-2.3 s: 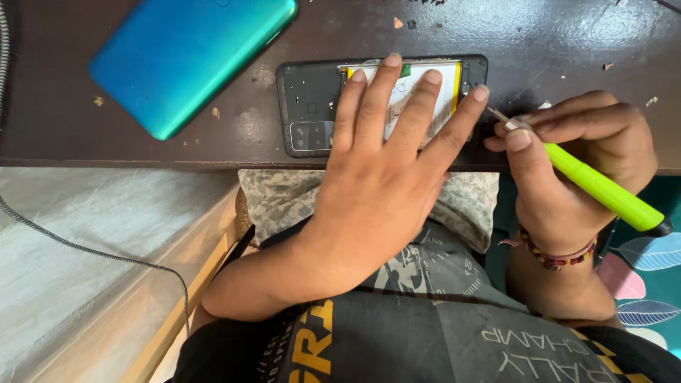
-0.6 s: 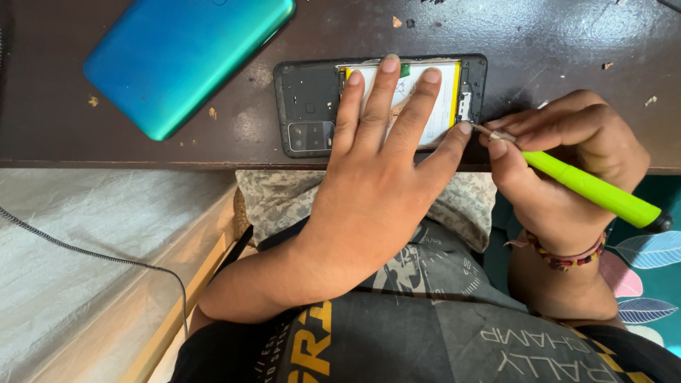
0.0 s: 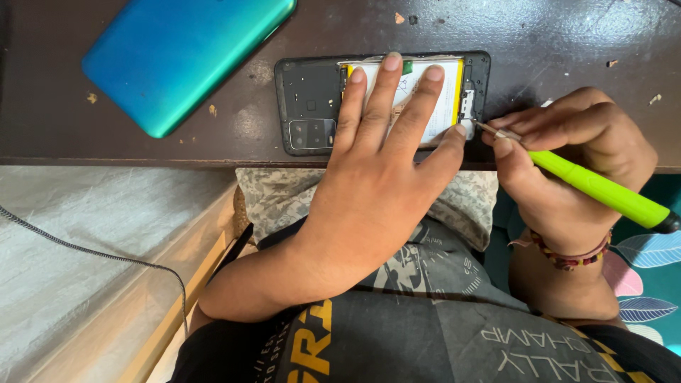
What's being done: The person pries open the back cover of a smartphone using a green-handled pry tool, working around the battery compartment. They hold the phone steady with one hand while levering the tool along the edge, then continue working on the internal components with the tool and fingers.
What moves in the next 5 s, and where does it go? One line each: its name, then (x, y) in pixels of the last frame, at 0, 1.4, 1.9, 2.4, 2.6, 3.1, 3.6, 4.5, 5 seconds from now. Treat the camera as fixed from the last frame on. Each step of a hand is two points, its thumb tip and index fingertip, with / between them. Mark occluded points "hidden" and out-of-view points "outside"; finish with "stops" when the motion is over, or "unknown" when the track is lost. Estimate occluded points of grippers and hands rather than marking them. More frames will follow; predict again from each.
green-handled pry tool: (579, 177) (575, 170) (580, 171) (577, 173) (572, 172) (586, 185) (586, 187) (570, 201) (570, 198)
left hand: (437, 159)/(454, 128) (436, 162)/(445, 106) (434, 159)/(447, 109) (427, 155)/(446, 106) (426, 156)/(446, 108) (432, 159)/(451, 108) (422, 160)/(463, 120) stops
right hand: (499, 135)/(537, 139) (495, 137)/(528, 144) (500, 137)/(539, 139) (496, 140)/(529, 144) (492, 139)/(526, 144) (506, 151)/(544, 151) (505, 154)/(545, 151) (491, 167)/(528, 166) (490, 163)/(529, 159)

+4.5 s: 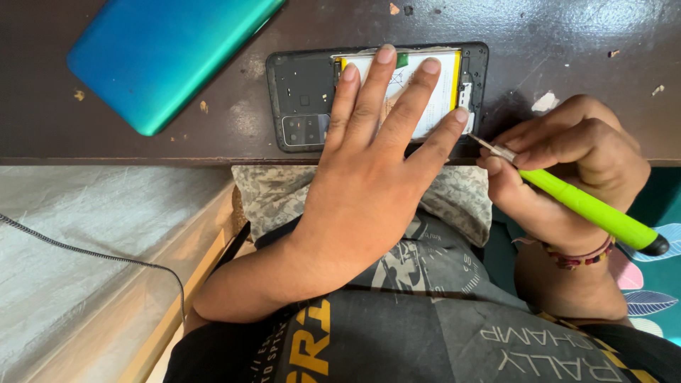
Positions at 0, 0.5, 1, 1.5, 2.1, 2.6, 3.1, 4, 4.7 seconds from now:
left hand: (420, 158)/(460, 115) (421, 154)/(462, 114) (423, 156)/(460, 114) (422, 157)/(459, 115) (428, 156)/(459, 115) (462, 151)/(466, 76) (473, 133)/(462, 73) stops
right hand: (489, 162)/(527, 160) (489, 157)/(528, 153) (491, 158)/(526, 158) (493, 156)/(528, 156) (492, 160)/(528, 157) (506, 154)/(545, 151) (495, 150)/(532, 156) (495, 148)/(530, 154) (498, 146)/(536, 152)

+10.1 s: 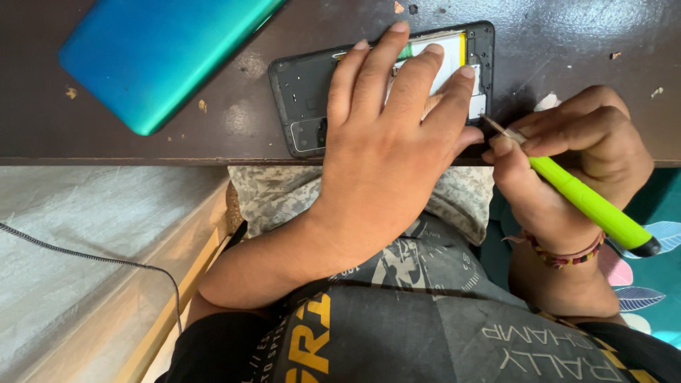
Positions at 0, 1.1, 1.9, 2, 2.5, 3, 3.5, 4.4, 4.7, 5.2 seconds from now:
green-handled pry tool: (569, 185) (568, 184) (599, 186) (601, 185) (584, 188) (577, 198) (557, 200) (554, 197) (560, 199) (562, 197)
left hand: (473, 136)/(464, 75) (477, 136)/(467, 76) (453, 141)/(481, 105) (463, 144)/(481, 115) (455, 137)/(450, 136) (456, 155)/(462, 140) (463, 141)/(473, 86) (457, 133)/(468, 90) (451, 130)/(469, 89) (452, 129)/(467, 87)
right hand: (499, 146)/(536, 150) (498, 149)/(535, 153) (533, 127)/(568, 141) (539, 130)/(575, 138) (512, 147)/(548, 153) (506, 169)/(543, 166) (500, 156)/(536, 159) (496, 152)/(532, 163) (497, 156)/(530, 164) (496, 158)/(529, 166)

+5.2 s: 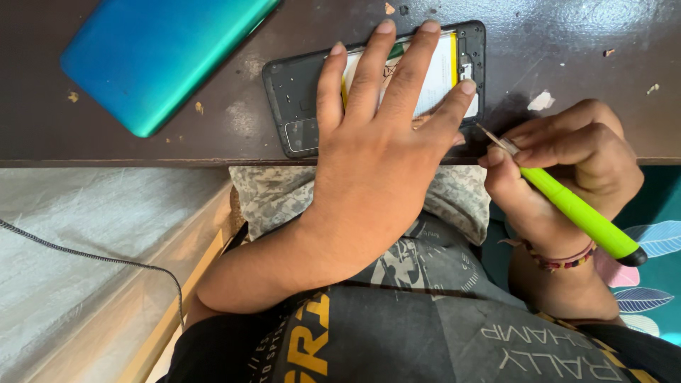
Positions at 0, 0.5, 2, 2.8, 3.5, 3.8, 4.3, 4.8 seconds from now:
opened black smartphone: (376, 89) (377, 90) (379, 107) stops
green-handled pry tool: (560, 195) (542, 201) (555, 193) (551, 187) (514, 205) (521, 198) (546, 204) (546, 201)
right hand: (493, 156)/(527, 164) (485, 152)/(521, 160) (501, 140)/(533, 155) (501, 140)/(533, 152) (472, 157)/(502, 170) (480, 148)/(510, 165) (490, 153)/(518, 165) (488, 152)/(519, 164)

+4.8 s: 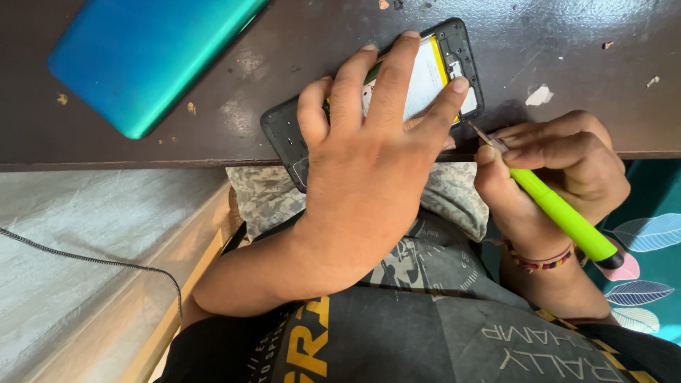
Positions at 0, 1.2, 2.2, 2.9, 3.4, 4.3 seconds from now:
green-handled pry tool: (545, 197) (525, 204) (537, 196) (530, 197) (549, 193) (545, 191)
left hand: (439, 129)/(456, 80) (432, 132)/(458, 77) (424, 133)/(459, 80) (421, 134)/(462, 79) (438, 139)/(462, 80) (434, 132)/(460, 78)
right hand: (486, 148)/(518, 161) (460, 158)/(496, 160) (481, 143)/(516, 156) (473, 144)/(510, 155) (495, 145)/(529, 158) (489, 149)/(519, 159)

